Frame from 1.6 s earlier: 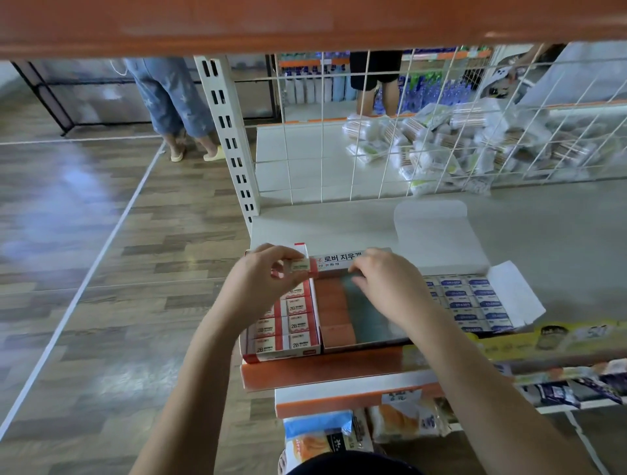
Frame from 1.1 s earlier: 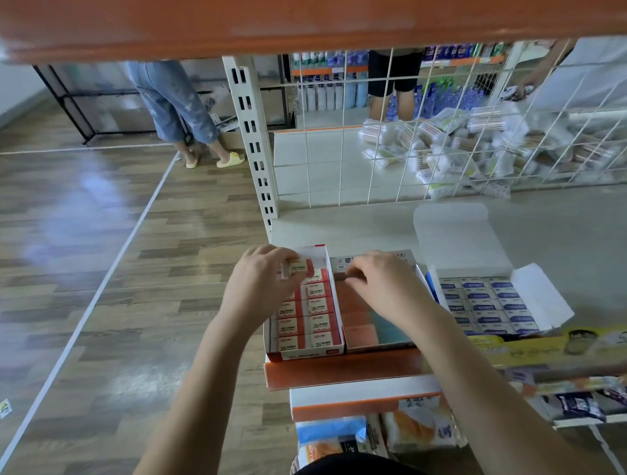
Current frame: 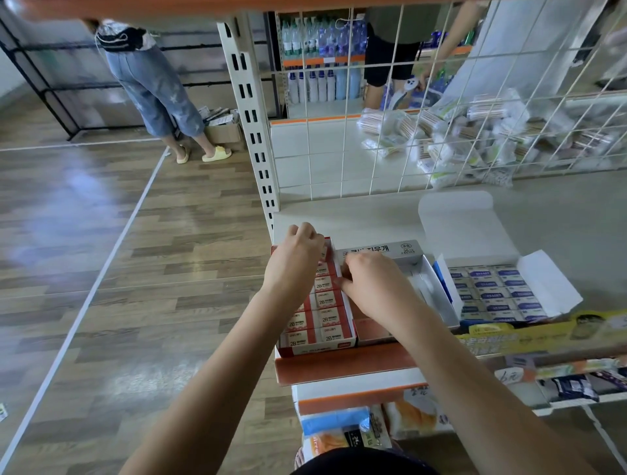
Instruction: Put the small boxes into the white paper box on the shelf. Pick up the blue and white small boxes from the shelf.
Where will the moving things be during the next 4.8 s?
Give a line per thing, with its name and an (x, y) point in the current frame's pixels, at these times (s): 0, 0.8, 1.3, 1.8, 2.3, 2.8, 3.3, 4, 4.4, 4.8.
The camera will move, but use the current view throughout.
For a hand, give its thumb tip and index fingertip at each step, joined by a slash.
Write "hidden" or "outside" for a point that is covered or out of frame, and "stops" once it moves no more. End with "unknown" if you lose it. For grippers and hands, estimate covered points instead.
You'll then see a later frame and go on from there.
left hand: (311, 252)/(321, 238) (312, 255)/(320, 246) (306, 252)/(306, 255) (425, 231)/(418, 214) outside outside outside outside outside outside
right hand: (337, 270)/(344, 267) (336, 268)/(343, 267) (334, 269)/(344, 268) (440, 229)/(434, 199) outside outside outside outside outside outside

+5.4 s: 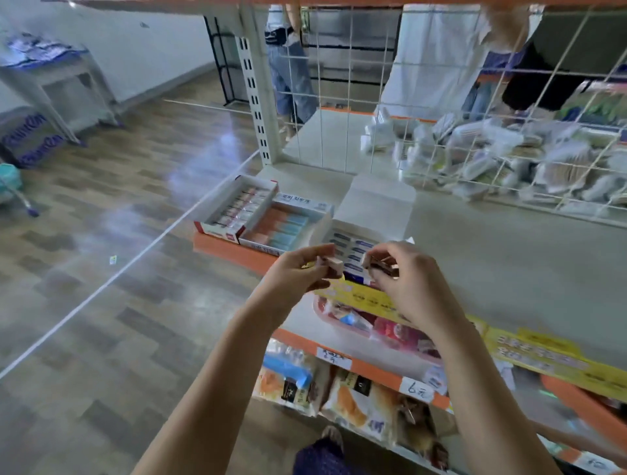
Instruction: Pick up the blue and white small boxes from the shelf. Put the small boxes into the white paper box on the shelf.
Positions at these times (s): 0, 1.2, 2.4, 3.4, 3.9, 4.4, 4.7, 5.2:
blue and white small eraser box: (331, 265) (324, 213) (330, 220) hidden hidden hidden hidden hidden
blue and white small eraser box: (378, 266) (334, 252) (326, 253) hidden hidden hidden hidden hidden
left hand: (329, 265)/(337, 247) (319, 215)/(332, 203) (324, 219)/(337, 210) (351, 264)/(354, 267) (360, 268)/(368, 273) (526, 268)/(549, 260) outside outside
right hand: (372, 271)/(363, 261) (326, 255)/(326, 246) (325, 250)/(320, 251) (405, 253)/(407, 244) (410, 260)/(409, 249) (539, 292)/(547, 278) outside outside

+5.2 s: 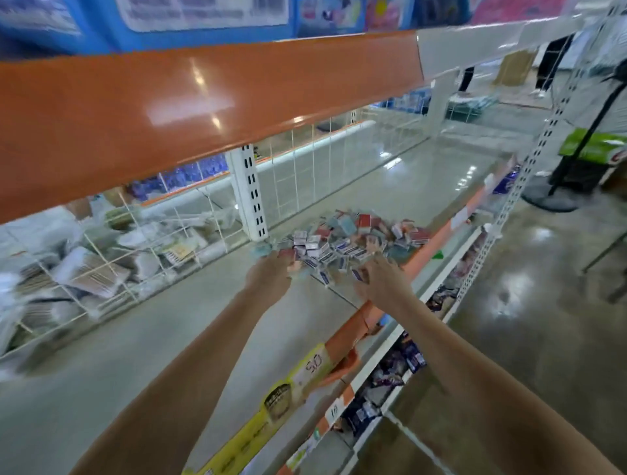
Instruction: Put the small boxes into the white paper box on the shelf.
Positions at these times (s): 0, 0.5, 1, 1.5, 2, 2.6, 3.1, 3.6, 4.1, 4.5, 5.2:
pale orange eraser: (295, 266) (294, 265) (243, 286) (30, 426) outside outside outside outside hidden hidden outside
blue and white small eraser box: hidden (343, 274) (285, 278) (92, 389) outside outside outside hidden hidden hidden hidden
left hand: (285, 273)/(290, 252) (292, 265)/(288, 254) (234, 283)/(247, 281) (47, 439)/(53, 415) outside outside outside outside unknown
right hand: (354, 276)/(365, 275) (340, 273)/(343, 269) (284, 283)/(277, 267) (100, 397)/(79, 381) outside outside outside outside unknown

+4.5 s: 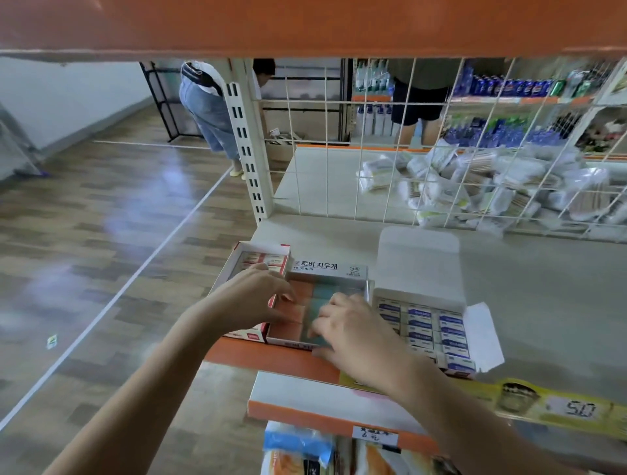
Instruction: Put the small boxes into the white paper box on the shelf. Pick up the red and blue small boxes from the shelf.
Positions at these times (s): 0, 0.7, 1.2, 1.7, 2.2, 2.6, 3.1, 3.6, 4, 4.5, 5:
left hand: (292, 312)/(301, 294) (292, 304)/(299, 297) (424, 254)/(423, 243) outside outside outside outside outside outside outside outside
right hand: (306, 338)/(306, 320) (307, 336)/(305, 327) (438, 267)/(434, 245) outside outside outside outside outside outside outside outside

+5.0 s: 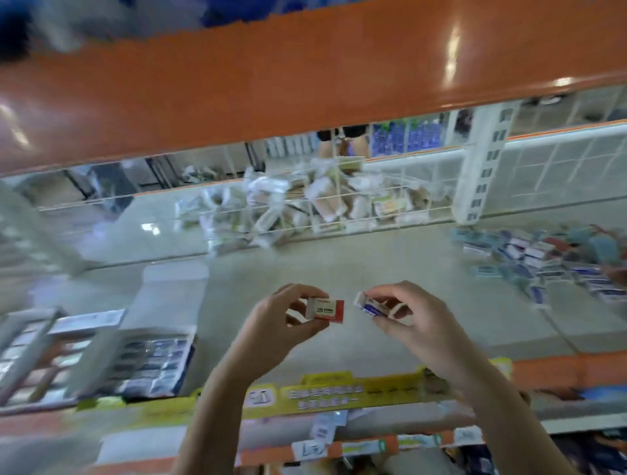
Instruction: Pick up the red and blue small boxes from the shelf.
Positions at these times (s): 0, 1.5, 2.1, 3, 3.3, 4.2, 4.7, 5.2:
red and white small eraser box: (325, 309) (49, 363) (30, 359) outside (7, 328) outside outside hidden
blue and white small eraser box: (371, 307) (119, 363) (114, 363) hidden hidden hidden hidden hidden
left hand: (326, 322)/(329, 299) (56, 374)/(52, 349) (37, 371)/(32, 348) outside/(1, 333) (11, 338)/(18, 317) outside/(1, 373) outside (22, 331)/(38, 319)
right hand: (371, 319)/(361, 296) (103, 374)/(100, 359) (102, 365)/(101, 359) (11, 360)/(14, 347) outside/(6, 354) outside outside (18, 334)/(24, 315)

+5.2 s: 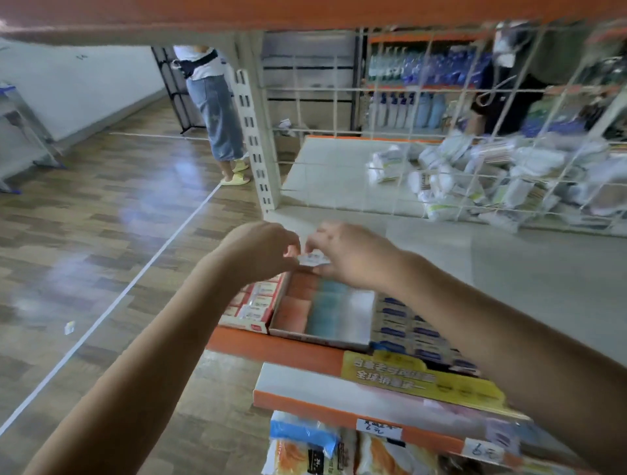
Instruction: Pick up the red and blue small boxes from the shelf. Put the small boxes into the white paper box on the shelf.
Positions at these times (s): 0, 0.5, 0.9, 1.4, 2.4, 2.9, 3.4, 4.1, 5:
light blue eraser: hidden hidden outside outside outside outside (423, 284) (381, 288) (326, 283)
blue and white small eraser box: hidden hidden hidden outside outside outside (468, 296) (420, 331) hidden
left hand: (298, 257)/(302, 249) outside outside outside outside (612, 304)/outside (407, 282)/(420, 283) (368, 286)/(382, 277) (319, 279)/(324, 275)
right hand: (309, 261)/(303, 242) outside outside outside outside outside (463, 306)/(450, 281) (417, 334)/(411, 322) (360, 273)/(353, 264)

